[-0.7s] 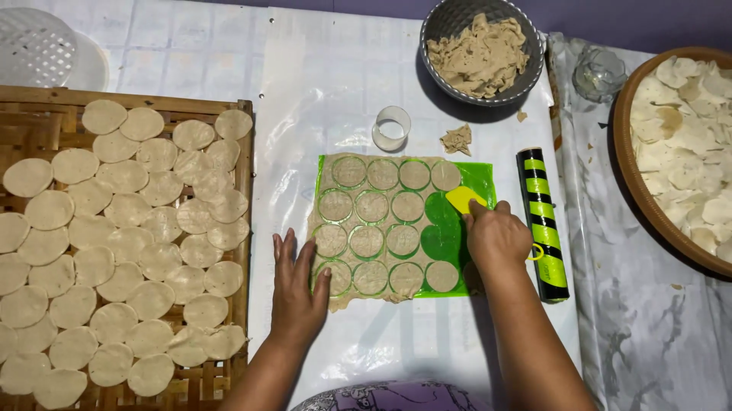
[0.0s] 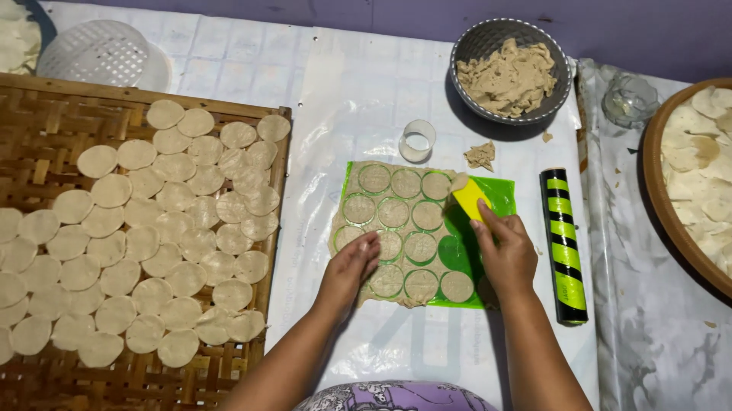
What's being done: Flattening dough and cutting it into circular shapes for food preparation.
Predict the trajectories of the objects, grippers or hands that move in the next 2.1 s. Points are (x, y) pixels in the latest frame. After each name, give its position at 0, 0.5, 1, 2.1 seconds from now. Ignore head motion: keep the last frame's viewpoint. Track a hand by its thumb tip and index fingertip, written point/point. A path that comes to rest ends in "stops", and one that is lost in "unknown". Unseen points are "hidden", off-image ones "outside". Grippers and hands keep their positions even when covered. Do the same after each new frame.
yellow plastic scraper: (471, 200) (396, 254) (399, 257) (439, 240)
round dough disc: (459, 183) (367, 241) (141, 144) (141, 119)
left hand: (367, 249)/(371, 234) (359, 231)/(362, 230) (150, 150)/(148, 138) (228, 163)/(188, 128)
right hand: (475, 224)/(483, 205) (409, 278)/(405, 254) (412, 279)/(409, 257) (446, 268)/(447, 246)

